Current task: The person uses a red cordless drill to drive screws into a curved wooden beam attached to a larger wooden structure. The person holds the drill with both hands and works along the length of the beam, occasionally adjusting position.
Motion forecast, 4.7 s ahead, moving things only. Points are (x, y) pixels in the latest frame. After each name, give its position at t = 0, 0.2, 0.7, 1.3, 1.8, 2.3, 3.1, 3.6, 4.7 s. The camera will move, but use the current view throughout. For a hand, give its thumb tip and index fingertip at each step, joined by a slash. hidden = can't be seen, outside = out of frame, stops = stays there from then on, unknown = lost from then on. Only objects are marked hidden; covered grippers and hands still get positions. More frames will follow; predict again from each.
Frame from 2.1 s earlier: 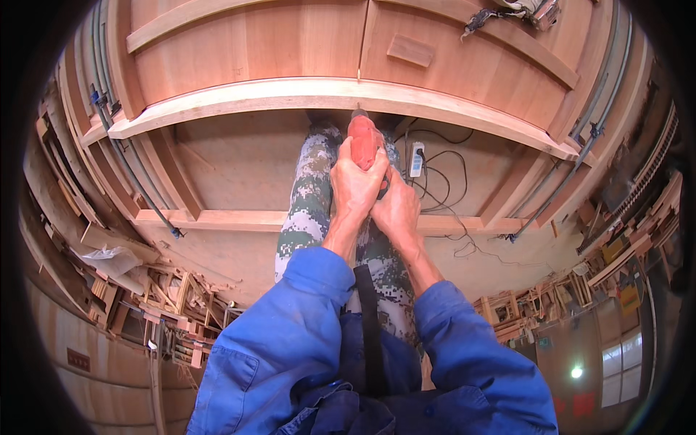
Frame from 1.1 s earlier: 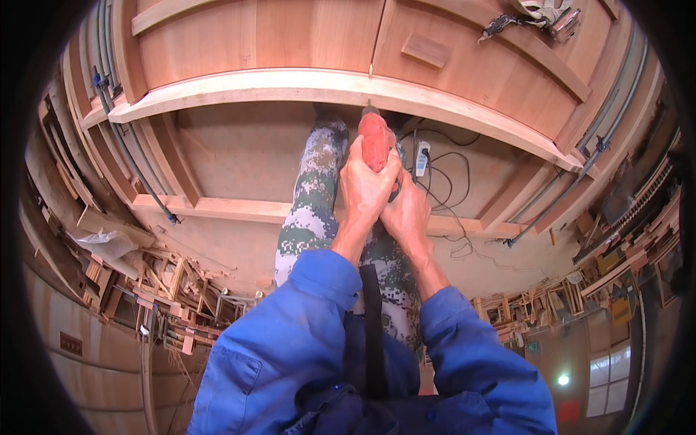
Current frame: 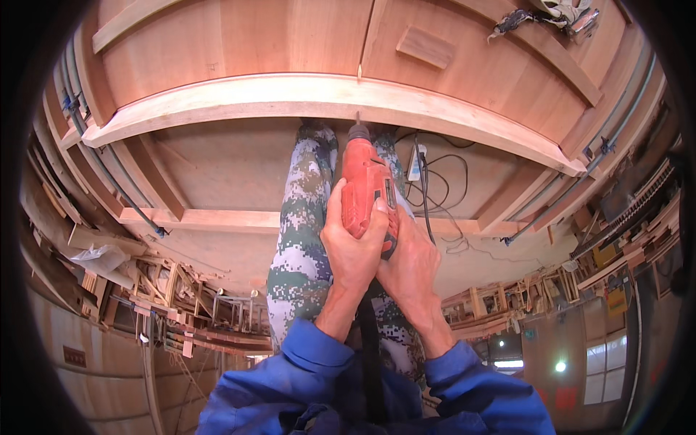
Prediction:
red power drill: (365, 185) (366, 188) (377, 268) outside outside hidden outside outside (357, 364)
left hand: (382, 203)/(345, 179) (380, 206)/(344, 184) (325, 243)/(358, 223) unknown
right hand: (377, 244)/(396, 202) (380, 247)/(399, 205) (392, 317)/(413, 279) (388, 406)/(442, 428) outside outside unknown

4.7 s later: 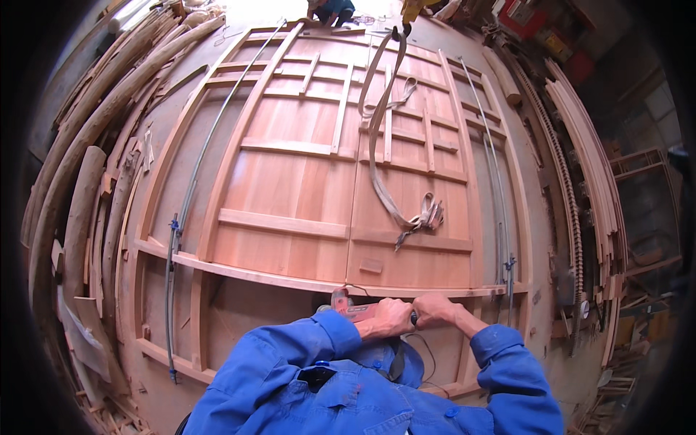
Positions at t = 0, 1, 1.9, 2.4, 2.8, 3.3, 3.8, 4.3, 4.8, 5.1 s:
red power drill: (357, 312) (361, 313) (360, 305) (359, 311) (359, 302) (381, 288) (371, 320) (363, 313) (364, 274) (378, 269)
left hand: (410, 325)/(400, 319) (412, 330)/(403, 318) (408, 317)/(402, 306) (418, 318)/(404, 311) (413, 295)/(405, 294) (412, 270)/(404, 272) (410, 300)/(405, 294) (420, 305)/(406, 302) (384, 236)/(376, 242) (383, 216)/(381, 227)
right hand: (420, 321)/(424, 314) (421, 308)/(425, 304) (411, 300)/(413, 297) (417, 308)/(419, 298) (421, 298)/(418, 283) (428, 277)/(421, 268) (408, 279)/(414, 276) (418, 289)/(422, 286) (412, 287)/(419, 241) (378, 311)/(392, 277)

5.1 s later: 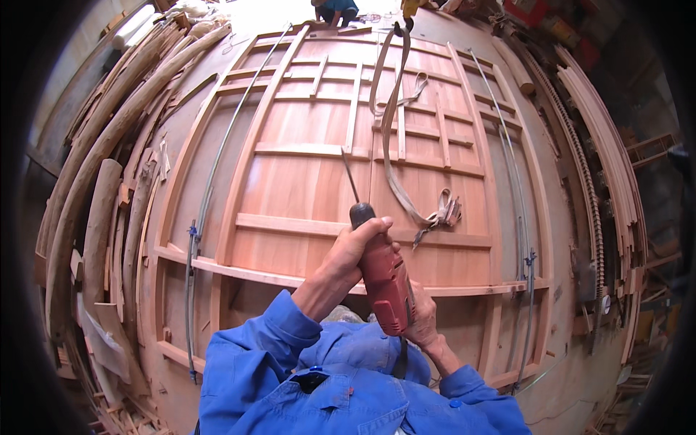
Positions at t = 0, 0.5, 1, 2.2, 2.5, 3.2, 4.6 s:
red power drill: (384, 272) (411, 297) (392, 313) (373, 304) stops
left hand: (385, 220)/(384, 230) (253, 373)/(264, 381) (376, 295)/(383, 314) (363, 294)/(372, 302) (385, 301)/(366, 302) (381, 298)/(368, 299) (377, 298)/(365, 302)
right hand: (386, 314)/(400, 279) (417, 334)/(419, 321) (400, 337)/(403, 320) (384, 327)/(386, 310) (385, 327)/(387, 314) (381, 322)/(383, 310) (389, 320)/(386, 309)

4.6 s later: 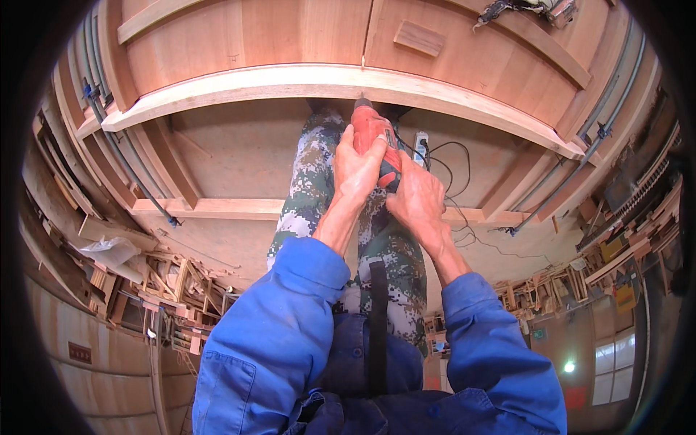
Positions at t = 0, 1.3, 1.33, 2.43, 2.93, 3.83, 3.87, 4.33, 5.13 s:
left hand: (381, 137)/(358, 125) (381, 132)/(359, 122) (381, 132)/(359, 122) (375, 128)/(367, 120) (375, 128)/(354, 121) (376, 129)/(354, 120) (376, 133)/(353, 122) (370, 129)/(352, 121) (370, 125)/(353, 119)
right hand: (400, 191)/(398, 161) (401, 185)/(399, 154) (400, 186)/(400, 156) (393, 181)/(399, 161) (396, 181)/(401, 159) (397, 184)/(402, 152) (396, 184)/(401, 153) (397, 179)/(402, 153) (399, 173)/(402, 150)

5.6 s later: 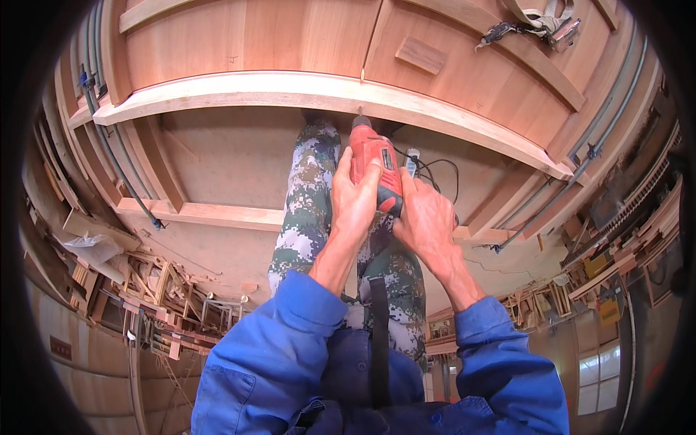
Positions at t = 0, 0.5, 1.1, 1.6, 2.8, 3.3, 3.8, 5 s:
red power drill: (373, 159) (373, 143) (375, 140) (375, 159) (376, 147) (374, 137) stops
left hand: (374, 154)/(356, 141) (374, 141)/(351, 132) (373, 137)/(353, 130) (375, 154)/(355, 143) (371, 144)/(356, 135) (372, 138)/(354, 130) (369, 132)/(353, 128) unknown
right hand: (401, 210)/(405, 177) (400, 191)/(403, 166) (402, 186)/(406, 162) (408, 206)/(405, 167) (408, 191)/(407, 166) (400, 190)/(403, 161) (405, 181)/(406, 155) (405, 175)/(406, 154)

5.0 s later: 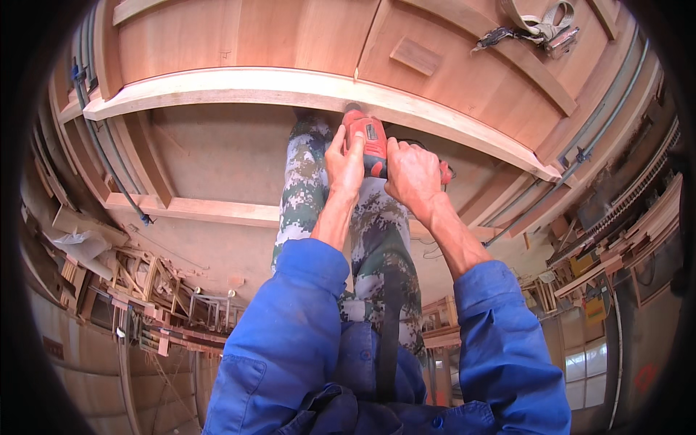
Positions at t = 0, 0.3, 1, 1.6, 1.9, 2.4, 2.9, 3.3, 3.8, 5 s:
red power drill: (367, 138) (367, 137) (462, 268) (479, 219) (465, 206) (466, 206) (460, 206) (465, 206) (464, 204) (464, 200)
right hand: (395, 178)/(397, 157) (393, 172)/(396, 155) (450, 304)/(460, 286) (465, 257)/(469, 245) (454, 243)/(462, 226) (453, 243)/(463, 227) (450, 240)/(462, 222) (452, 242)/(462, 224) (450, 242)/(459, 224) (445, 235)/(455, 221)

